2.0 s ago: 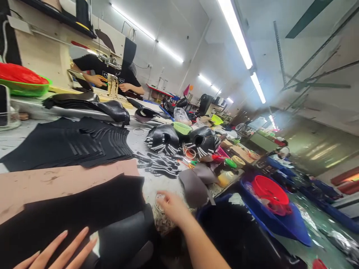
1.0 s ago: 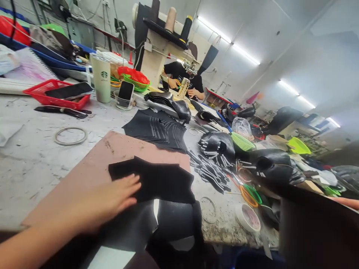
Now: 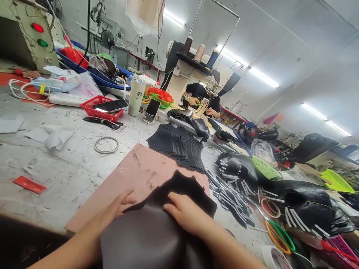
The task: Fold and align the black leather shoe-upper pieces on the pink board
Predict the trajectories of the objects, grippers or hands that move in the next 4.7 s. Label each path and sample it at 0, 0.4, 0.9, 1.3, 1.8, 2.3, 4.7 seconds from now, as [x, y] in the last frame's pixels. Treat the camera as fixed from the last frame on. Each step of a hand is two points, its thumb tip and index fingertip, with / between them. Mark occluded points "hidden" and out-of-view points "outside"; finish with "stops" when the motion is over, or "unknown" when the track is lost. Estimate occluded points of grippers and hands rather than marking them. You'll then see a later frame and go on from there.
black leather shoe-upper piece: [188, 191] [185, 186] [187, 187] [184, 187] [187, 189] [189, 188] [205, 183]
dark brown leather shoe-upper piece: [146, 239] [148, 232] [150, 228] [147, 233] [148, 237] [159, 240] hidden
left hand: [119, 221]/[134, 191] [105, 240]/[124, 232] [102, 241]/[124, 231] [99, 241]/[123, 234] [107, 246]/[125, 232] [133, 232]/[138, 236] unknown
right hand: [166, 205]/[173, 211] [169, 202]/[176, 207] [167, 199]/[168, 206] [167, 200]/[169, 208] [167, 201]/[170, 208] [167, 200]/[169, 204] unknown

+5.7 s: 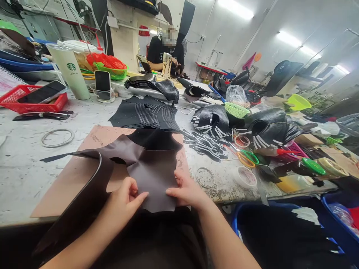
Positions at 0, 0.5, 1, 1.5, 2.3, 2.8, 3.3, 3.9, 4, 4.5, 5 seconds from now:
dark brown leather shoe-upper piece: [135, 164] [136, 166] [137, 166] [136, 166] [136, 166] [129, 166] [129, 173] [127, 165] [128, 164] stops
left hand: [145, 192]/[133, 194] [145, 198]/[139, 202] [144, 198]/[140, 203] [144, 197]/[138, 203] [144, 200]/[150, 200] [138, 219]/[159, 200] [137, 219]/[156, 202] [156, 218]/[166, 188] [156, 223]/[167, 189] [165, 186]/[166, 188] [165, 181]/[173, 171]
right hand: [165, 192]/[163, 178] [165, 194]/[172, 193] [166, 192]/[176, 193] [166, 190]/[165, 183] [166, 192]/[174, 191] [150, 181]/[154, 178] unknown

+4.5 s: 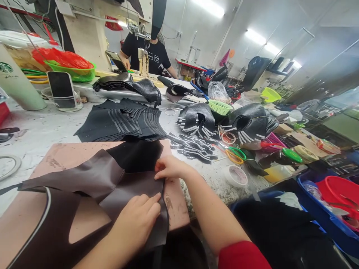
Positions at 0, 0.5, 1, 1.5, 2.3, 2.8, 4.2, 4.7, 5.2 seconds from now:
black leather shoe-upper piece: [137, 156] [137, 156] [137, 156] [137, 156] [137, 156] [114, 178] [199, 186] [215, 195] [200, 199]
dark brown leather shoe-upper piece: [107, 191] [106, 190] [106, 190] [103, 190] [102, 197] [87, 237] [165, 235] [193, 239] outside
left hand: [155, 212]/[157, 212] [155, 206]/[163, 189] [141, 200]/[150, 183] [147, 206]/[150, 183] [129, 266]/[123, 217] outside/[26, 220] [127, 239]/[159, 243] [171, 248]/[200, 250] [195, 264]/[203, 260]
right hand: [156, 179]/[157, 174] [162, 173]/[164, 167] [155, 191]/[148, 180] [153, 228]/[159, 198] [138, 220]/[154, 189] [155, 239]/[162, 213] [198, 212]/[199, 210] [200, 217]/[200, 217] [226, 236]/[223, 239]

